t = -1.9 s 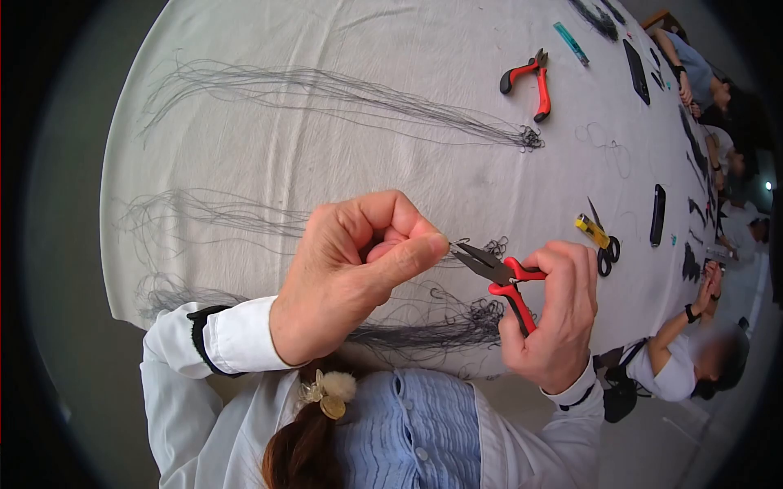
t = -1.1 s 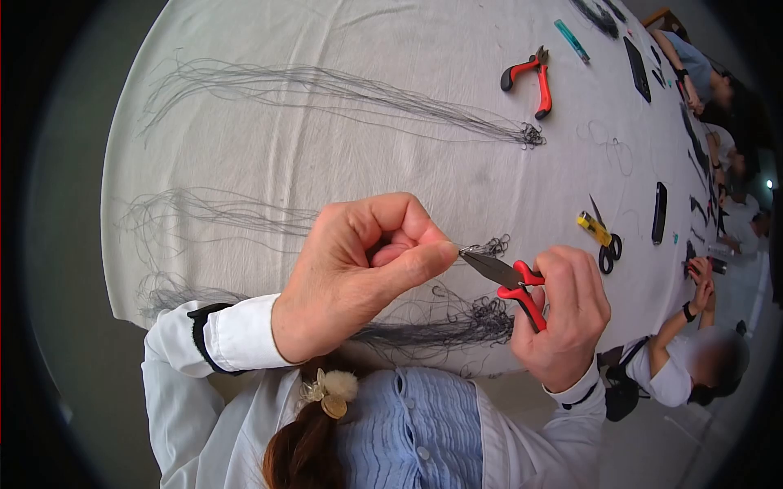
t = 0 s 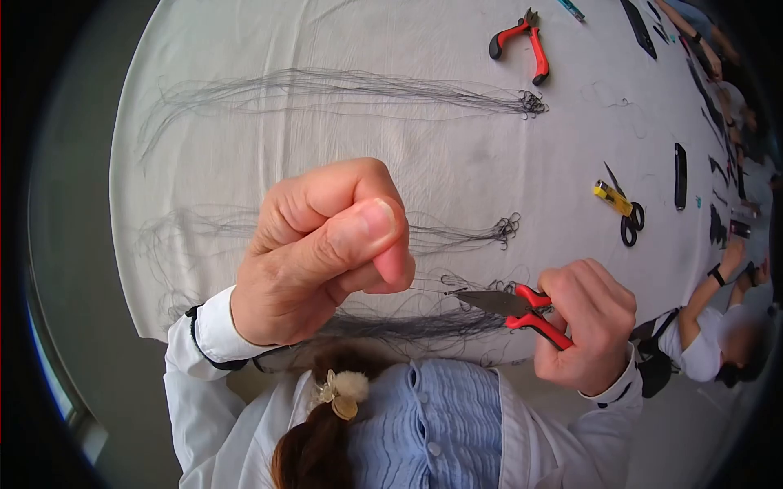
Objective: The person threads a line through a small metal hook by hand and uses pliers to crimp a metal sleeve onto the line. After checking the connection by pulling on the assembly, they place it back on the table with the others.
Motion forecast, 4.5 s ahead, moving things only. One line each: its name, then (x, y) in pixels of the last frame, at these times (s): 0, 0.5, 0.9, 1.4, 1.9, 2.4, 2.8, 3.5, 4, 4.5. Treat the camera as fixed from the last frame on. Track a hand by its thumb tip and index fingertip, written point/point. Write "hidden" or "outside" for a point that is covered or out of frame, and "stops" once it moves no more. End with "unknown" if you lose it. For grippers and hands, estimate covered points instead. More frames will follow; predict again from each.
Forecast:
red-handled long-nose pliers: (517, 307) (520, 301) (521, 298) (522, 295) (526, 284) (536, 289) (532, 289) (598, 104) (588, 102) (590, 107)
small metal hook with thin line: (445, 293) (449, 285) (453, 280) (452, 279) (466, 262) (470, 274) (466, 274) (464, 274) (468, 279) (469, 288)
left hand: (387, 199)/(361, 256) (404, 200)/(381, 258) (406, 195)/(376, 254) (402, 193)/(373, 253) (385, 169)/(382, 226) (444, 297)/(436, 275) (441, 290)/(428, 278) (444, 280)/(429, 278) (442, 286)/(428, 282) (444, 296)/(436, 288)
right hand: (552, 313)/(552, 295) (567, 309)/(555, 288) (552, 301)/(550, 289) (553, 299)/(551, 288) (554, 288)/(565, 281) (569, 306)/(572, 292) (566, 308)/(566, 290) (595, 129)/(615, 108) (584, 131)/(598, 97) (494, 297)/(492, 276)

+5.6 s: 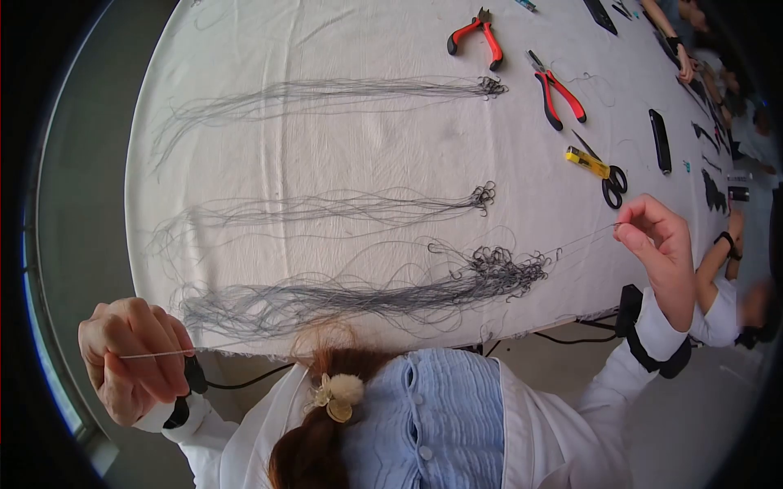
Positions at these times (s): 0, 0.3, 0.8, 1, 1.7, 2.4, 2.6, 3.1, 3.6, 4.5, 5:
small metal hook with thin line: (587, 235) (488, 215) (472, 203) (485, 193) hidden hidden hidden hidden hidden hidden hidden
small metal hook with thin line: hidden hidden hidden hidden (510, 315) (604, 363) (589, 341) (451, 302) (312, 263) (426, 249) (438, 275)
left hand: (115, 359)/(159, 392) (134, 233)/(145, 262) (172, 215)/(171, 220) (159, 213)/(164, 201) (351, 317)/(356, 292) (405, 342)/(427, 309) (404, 346)/(422, 315) (474, 359)/(473, 268) (345, 270)/(325, 318) (229, 290)/(282, 337) (230, 316)/(216, 276)
right hand: (625, 225)/(627, 228) (518, 210)/(524, 207) (492, 196)/(500, 192) (503, 191)/(507, 189) (522, 313)/(529, 308) (623, 391)/(638, 385) (626, 393)/(644, 374) (503, 277)/(490, 260) (441, 203)/(404, 200) (456, 229)/(424, 197) (451, 265)/(424, 182)

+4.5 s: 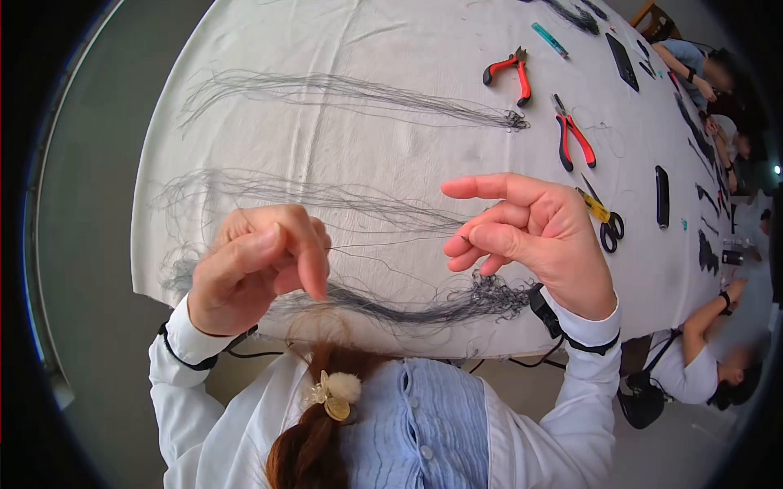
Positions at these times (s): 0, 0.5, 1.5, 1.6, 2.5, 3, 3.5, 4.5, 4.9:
small metal hook with thin line: (450, 237) (449, 271) (442, 214) (441, 210) (452, 204) (442, 204) (443, 198) (446, 200) (448, 205)
left hand: (265, 232)/(297, 294) (245, 268)/(242, 225) (416, 219)/(416, 223) (419, 214)/(422, 218) (431, 214)/(419, 202) (419, 210)/(414, 197) (423, 209)/(414, 194) (425, 211)/(422, 202) (420, 213)/(421, 196)
right hand: (475, 229)/(449, 198) (465, 259)/(449, 188) (459, 215)/(457, 194) (461, 209)/(459, 192) (460, 208)/(469, 206) (449, 213)/(459, 208) (455, 204)/(465, 199) (465, 206)/(471, 198) (451, 208)/(462, 222)

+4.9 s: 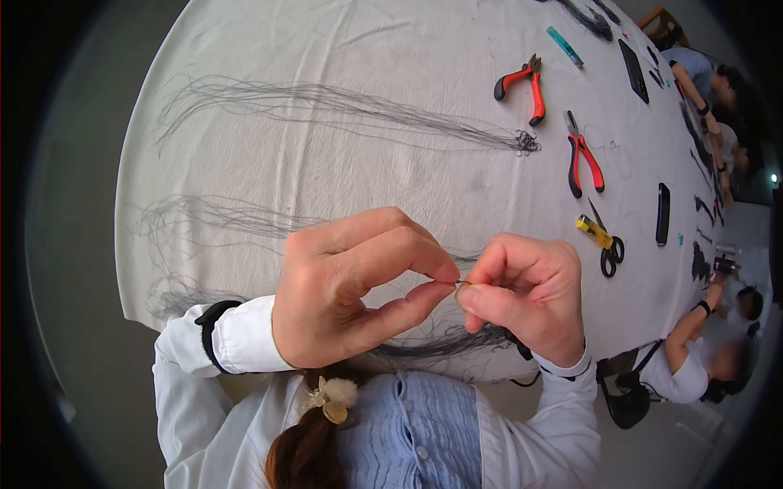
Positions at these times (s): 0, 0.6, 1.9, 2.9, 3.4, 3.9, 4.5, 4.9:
small metal hook with thin line: (461, 284) (450, 285) (446, 291) (456, 276) (448, 297) stops
left hand: (430, 292)/(433, 278) (420, 290)/(419, 279) (416, 294)/(417, 287) (433, 287)/(433, 277) (426, 294)/(423, 294) (426, 313)/(414, 310) (432, 299)/(426, 279) (422, 295)/(427, 288)
right hand: (465, 287)/(475, 298) (459, 292)/(472, 295) (454, 293)/(466, 301) (479, 276)/(480, 261) (464, 278)/(467, 283) (463, 288)/(465, 285) (467, 292)/(474, 297) (463, 300)/(473, 303)

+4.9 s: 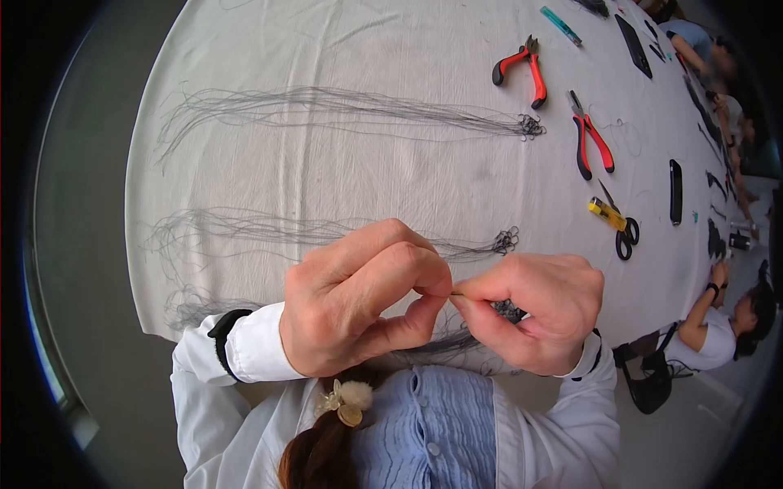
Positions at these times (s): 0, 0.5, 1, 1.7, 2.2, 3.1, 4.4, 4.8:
small metal hook with thin line: (454, 293) (448, 285) (457, 275) (450, 293) (449, 283) (460, 286) (453, 289) (452, 289)
right hand: (470, 295)/(480, 298) (475, 285)/(469, 271) (477, 273)/(490, 276) (473, 293)/(470, 290) (465, 282)/(472, 284) (466, 300)/(466, 300) (470, 286)/(482, 284) (473, 291)/(486, 289)

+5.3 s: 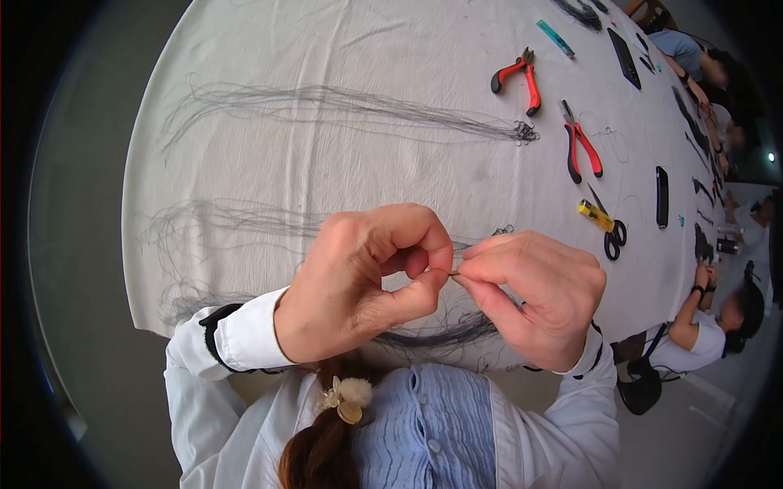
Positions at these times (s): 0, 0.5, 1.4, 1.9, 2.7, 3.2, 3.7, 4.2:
small metal hook with thin line: (453, 274) (449, 274) (461, 271) (466, 267) (465, 278) (463, 269) (462, 269) (553, 175)
left hand: (427, 278)/(428, 278) (433, 285)/(432, 285) (441, 279)/(442, 266) (446, 276)/(439, 269) (443, 284)/(429, 283) (439, 278)/(436, 268) (443, 273)/(446, 266) (281, 232)/(274, 236)
right hand: (469, 273)/(478, 270) (474, 276)/(477, 272) (472, 275)/(486, 269) (479, 268)/(493, 267) (474, 282)/(472, 283) (476, 275)/(481, 272) (475, 267)/(485, 265) (565, 176)/(570, 177)

